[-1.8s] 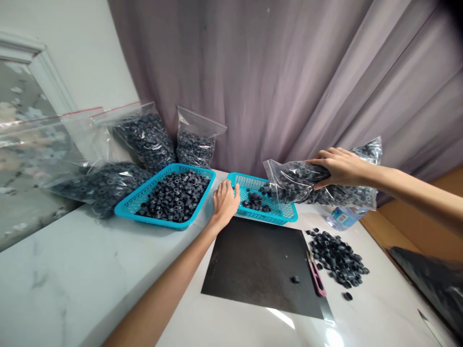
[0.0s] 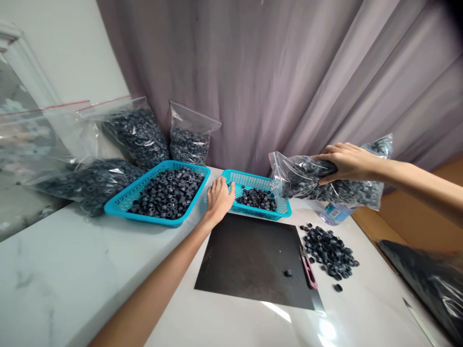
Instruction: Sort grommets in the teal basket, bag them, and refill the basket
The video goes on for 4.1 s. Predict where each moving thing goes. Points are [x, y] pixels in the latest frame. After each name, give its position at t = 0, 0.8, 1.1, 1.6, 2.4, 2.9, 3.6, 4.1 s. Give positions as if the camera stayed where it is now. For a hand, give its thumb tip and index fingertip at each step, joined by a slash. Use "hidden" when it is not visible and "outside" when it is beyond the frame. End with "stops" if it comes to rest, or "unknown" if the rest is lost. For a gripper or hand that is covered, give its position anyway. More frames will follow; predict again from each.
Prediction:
clear zip bag of dark grommets: [334, 178] [330, 175] [331, 173] [326, 173] [318, 168] [316, 168] stops
right hand: [316, 181]/[310, 160] [311, 178]/[306, 159] [311, 177]/[306, 158] [308, 178]/[303, 159] [306, 175]/[301, 160] [304, 175]/[297, 159] [304, 173]/[292, 160] [305, 175]/[296, 161]

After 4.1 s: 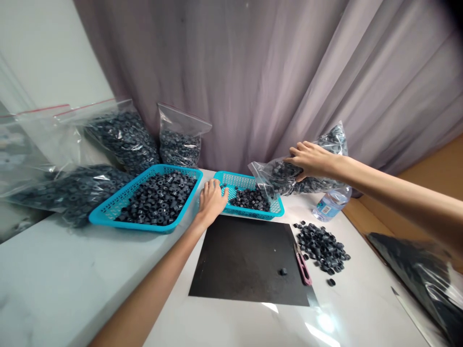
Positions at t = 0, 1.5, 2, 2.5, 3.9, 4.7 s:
clear zip bag of dark grommets: [305, 168] [282, 163] [266, 164] [263, 163] [267, 159] [278, 163]
left hand: [224, 188]/[220, 183] [225, 181]/[219, 175] [222, 177]/[216, 172] stops
right hand: [296, 175]/[287, 162] [277, 173]/[269, 155] [262, 174]/[255, 155] [258, 170]/[253, 154] [262, 168]/[256, 153] [275, 171]/[267, 159]

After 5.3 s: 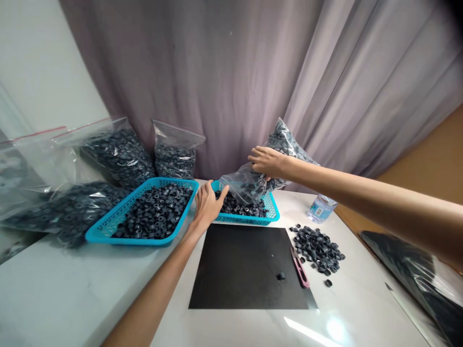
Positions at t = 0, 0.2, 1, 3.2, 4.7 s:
clear zip bag of dark grommets: [269, 168] [269, 168] [271, 193] [285, 173] [283, 172]
left hand: [227, 188]/[214, 180] [246, 200]/[228, 175] [243, 203]/[241, 192] [222, 187]/[214, 187] [223, 189]/[216, 189]
right hand: [267, 180]/[254, 170] [262, 182]/[250, 173] [256, 209]/[246, 174] [270, 179]/[270, 162] [271, 180]/[268, 164]

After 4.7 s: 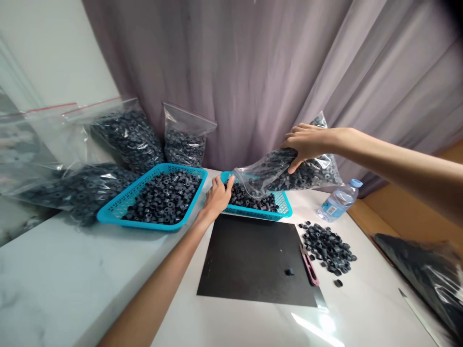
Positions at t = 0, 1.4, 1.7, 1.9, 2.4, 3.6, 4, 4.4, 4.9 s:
clear zip bag of dark grommets: [297, 164] hidden [324, 170] [311, 158] [288, 158] [284, 158] [283, 160] [284, 158] [277, 155]
left hand: [231, 177]/[223, 178] [235, 177]/[224, 176] [234, 177]/[225, 177] [235, 179]/[226, 178] [235, 180]/[226, 179] [236, 182]/[227, 182] [237, 183]/[228, 182] [265, 178]/[247, 157] [287, 169]/[268, 141]

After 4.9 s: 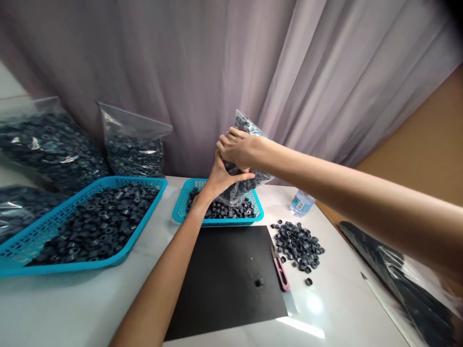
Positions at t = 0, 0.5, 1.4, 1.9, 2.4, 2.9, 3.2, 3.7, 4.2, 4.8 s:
clear zip bag of dark grommets: [242, 162] [255, 163] [243, 151] [248, 147] [244, 143] [235, 135] [229, 132] [228, 131] [223, 131] [219, 134]
left hand: [252, 177]/[230, 149] [258, 177]/[238, 152] [248, 166]/[229, 145] [250, 161]/[236, 145] [246, 161]/[231, 144] [237, 159]/[221, 141] [231, 158]/[215, 141] [229, 158]/[212, 139] [225, 161]/[207, 138] [218, 159]/[203, 140]
right hand: [224, 174]/[213, 164] [216, 153]/[211, 132] [252, 164]/[252, 156] [260, 158]/[260, 149] [255, 158]/[257, 148] [247, 156]/[251, 145] [239, 154]/[246, 145] [237, 155]/[245, 144] [234, 155]/[239, 142] [230, 156]/[232, 144]

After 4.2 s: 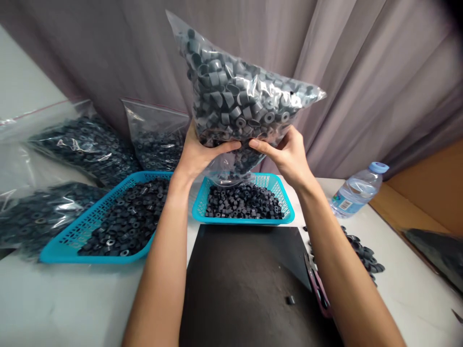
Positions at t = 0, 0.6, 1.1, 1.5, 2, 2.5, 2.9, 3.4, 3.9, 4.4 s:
clear zip bag of dark grommets: [239, 106] [234, 111] [228, 100] [255, 113] [273, 85] [268, 109] [267, 104] [277, 100] [276, 97] [279, 107]
left hand: [243, 148]/[221, 120] [235, 146]/[215, 122] [229, 146]/[210, 121] [257, 149]/[235, 120] [277, 146]/[245, 101] [271, 145]/[243, 114] [270, 143]/[242, 111] [282, 144]/[249, 115] [280, 140]/[248, 108] [283, 138]/[257, 113]
right hand: [255, 140]/[261, 121] [249, 141]/[253, 124] [241, 140]/[249, 121] [268, 145]/[273, 126] [290, 131]/[282, 118] [281, 137]/[282, 123] [275, 147]/[286, 106] [286, 150]/[286, 123] [282, 148]/[290, 120] [287, 153]/[295, 119]

